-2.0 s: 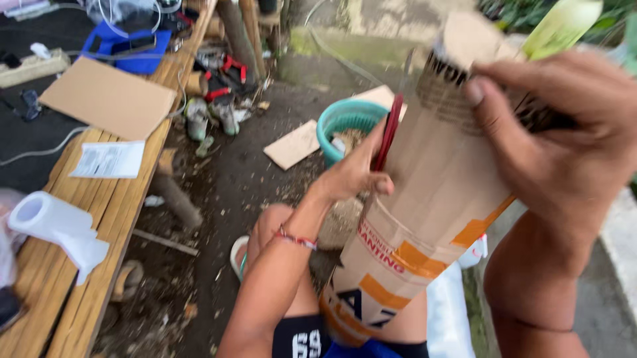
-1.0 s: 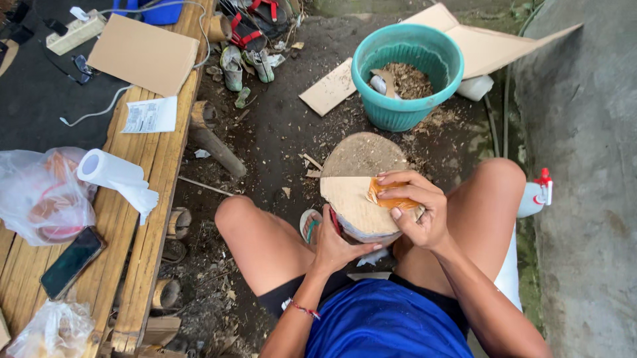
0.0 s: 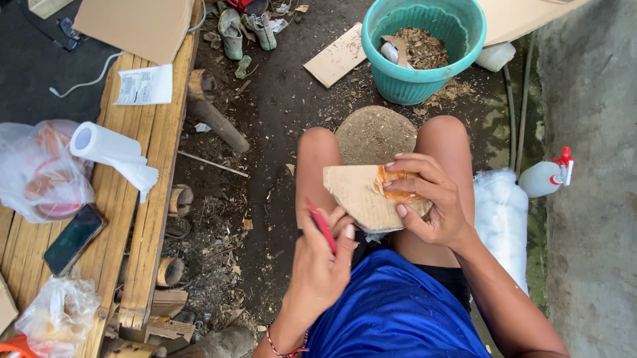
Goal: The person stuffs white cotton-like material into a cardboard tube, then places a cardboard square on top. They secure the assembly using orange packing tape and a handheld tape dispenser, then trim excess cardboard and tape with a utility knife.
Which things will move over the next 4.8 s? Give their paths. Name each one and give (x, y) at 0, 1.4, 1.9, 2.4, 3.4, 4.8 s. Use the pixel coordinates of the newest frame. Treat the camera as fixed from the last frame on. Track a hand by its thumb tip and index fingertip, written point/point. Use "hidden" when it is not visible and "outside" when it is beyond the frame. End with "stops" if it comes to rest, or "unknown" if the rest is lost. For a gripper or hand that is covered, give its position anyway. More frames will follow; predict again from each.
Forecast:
cardboard tube with taped cardboard cap: (374, 199) (403, 218) (417, 201) (406, 182) (385, 202) (403, 198)
red utility knife: (320, 225) (392, 124) (382, 144) stops
orange tape dispenser with tape roll: (18, 348) (18, 348) (18, 348) outside (360, 300) (349, 251)
left hand: (350, 225)/(320, 200) (395, 132)/(387, 127) (367, 128)/(350, 112) (41, 332)/outside (335, 340)/(316, 316) (338, 266)/(338, 264)
right hand: (400, 207)/(388, 188) (412, 245)/(413, 241) (427, 222)/(425, 217) (423, 199)/(424, 196) (446, 278)/(397, 254) (436, 159)/(419, 160)

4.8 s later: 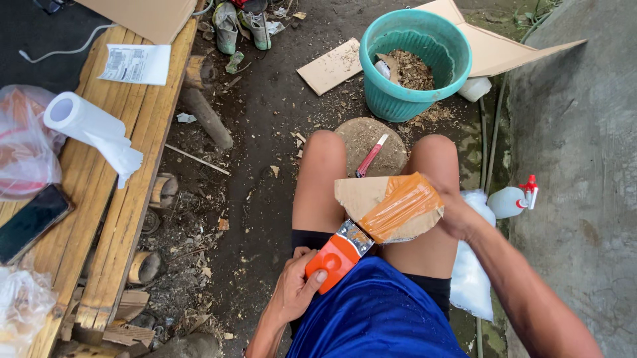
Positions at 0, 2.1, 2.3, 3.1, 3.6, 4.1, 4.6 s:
cardboard tube with taped cardboard cap: (388, 209) (389, 240) (408, 230) (412, 175) (421, 166) (427, 165) (437, 169)
red utility knife: (371, 155) (371, 155) (371, 155) (352, 134) (424, 163) (430, 155) (424, 149)
left hand: (324, 271)/(322, 270) (69, 287)/(33, 303) (129, 235)/(69, 244) (356, 157)/(353, 152) (408, 183)/(399, 172) (413, 178)/(400, 177) (412, 165)/(398, 161)
right hand: (424, 174)/(406, 173) (357, 270)/(374, 243) (387, 261)/(402, 237) (438, 160)/(443, 135) (445, 151)/(458, 140) (451, 151)/(460, 145) (459, 154)/(464, 148)

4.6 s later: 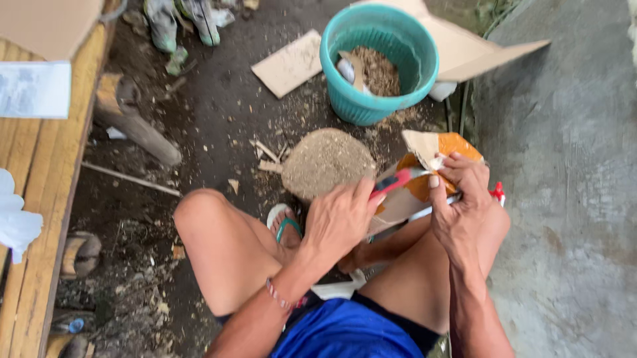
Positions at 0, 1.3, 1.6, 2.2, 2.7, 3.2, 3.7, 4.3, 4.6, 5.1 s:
cardboard tube with taped cardboard cap: (410, 194) (456, 180) (459, 181) (411, 211) (389, 262) (384, 280) (399, 244) (400, 235) (388, 269) (388, 269)
red utility knife: (396, 181) (463, 157) (463, 158) (382, 158) (342, 208) (320, 159) (331, 173) stops
orange tape dispenser with tape roll: hidden hidden hidden hidden hidden outside outside outside outside (297, 343)
small cardboard offcut: hidden (495, 154) (496, 156) (343, 141) stops
left hand: (383, 194)/(368, 189) (461, 164)/(440, 165) (456, 168)/(437, 166) (402, 180)/(398, 162) (362, 241)/(364, 221) (323, 171)/(316, 176) (311, 180)/(290, 158) outside outside outside
right hand: (433, 178)/(437, 171) (499, 163)/(500, 164) (503, 169)/(503, 168) (444, 232)/(448, 216) (394, 277)/(414, 210) (402, 289)/(407, 234) (423, 216)/(417, 202) (426, 209)/(410, 185) (462, 287)/(440, 239) outside/(369, 289)

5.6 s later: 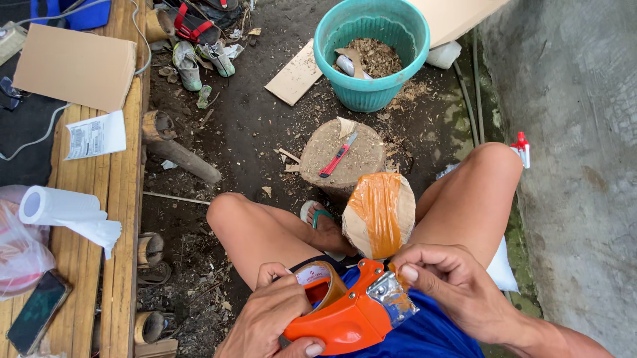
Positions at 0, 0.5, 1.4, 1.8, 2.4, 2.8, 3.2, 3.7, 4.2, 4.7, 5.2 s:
cardboard tube with taped cardboard cap: (378, 214) (378, 214) (384, 226) (389, 223) (388, 207) (434, 215) (415, 223) (402, 222) (360, 204) (349, 212) (349, 212)
orange tape dispenser with tape roll: (350, 308) (353, 300) (318, 255) (331, 253) (345, 255) (310, 239) (315, 176) (359, 136) (313, 137) (315, 259) (357, 304)
left hand: (320, 342)/(294, 324) (319, 331)/(294, 313) (303, 262)/(303, 267) (318, 262)/(314, 266) (337, 259)/(325, 268) (320, 251)/(299, 259) (317, 212)/(324, 193) (362, 161)/(374, 151) (353, 182)/(333, 148) (304, 304)/(302, 277) (361, 352)/(334, 341)
right hand: (408, 275)/(389, 279) (420, 256)/(409, 262) (399, 203)/(414, 180) (395, 178)/(383, 162) (370, 229)/(390, 176) (397, 236)/(400, 198) (427, 276)/(417, 254) (403, 236)/(400, 171) (408, 177)/(368, 164) (415, 195)/(396, 172) (419, 268)/(395, 265)

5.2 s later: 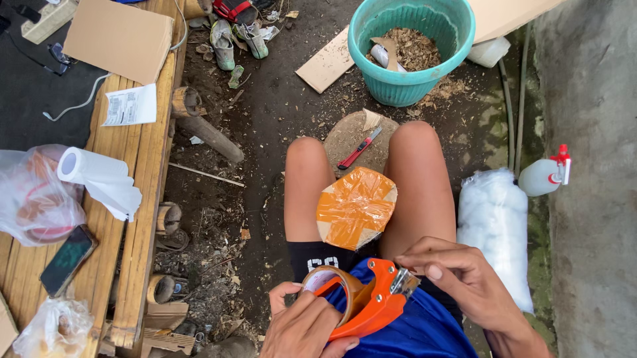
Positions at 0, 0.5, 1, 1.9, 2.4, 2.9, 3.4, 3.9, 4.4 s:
cardboard tube with taped cardboard cap: (356, 208) (356, 208) (356, 208) (375, 218) (390, 201) (388, 214) (393, 235) (382, 233) (375, 238)
orange tape dispenser with tape roll: (358, 296) (381, 301) (373, 296) (316, 268) (344, 262) (272, 218) (334, 270) (311, 253) (290, 130)
left hand: (356, 343)/(331, 328) (396, 343)/(356, 346) (390, 331)/(359, 335) (312, 300)/(298, 290) (338, 298)/(321, 288) (263, 250)/(250, 237) (313, 306)/(300, 287) (290, 284)/(277, 270) (305, 158)/(286, 149)
right hand: (426, 270)/(402, 264) (431, 175)/(424, 172) (394, 159)/(382, 134) (349, 175)/(363, 180) (388, 144)/(373, 160) (402, 179)/(381, 174) (340, 213)/(330, 223) (392, 194)/(365, 200) (368, 217)/(365, 204)

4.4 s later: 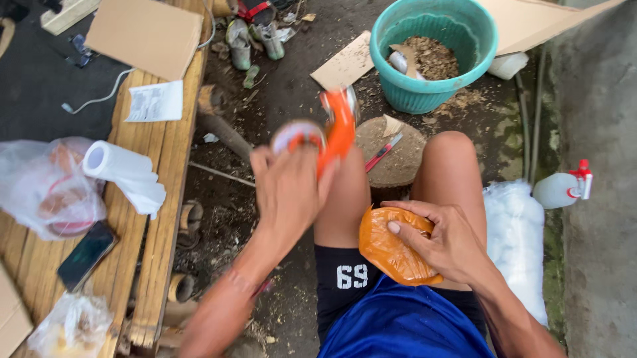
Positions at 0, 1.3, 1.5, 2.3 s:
cardboard tube with taped cardboard cap: (400, 246) (422, 250) (421, 241) (411, 233)
orange tape dispenser with tape roll: (320, 134) (396, 155) stops
left hand: (334, 162)/(315, 153) (400, 244)/(387, 203) (406, 236)/(391, 192) (161, 227)/(114, 215)
right hand: (393, 224)/(388, 210) (438, 304)/(434, 203) (412, 250)/(422, 207) (429, 242)/(435, 200)

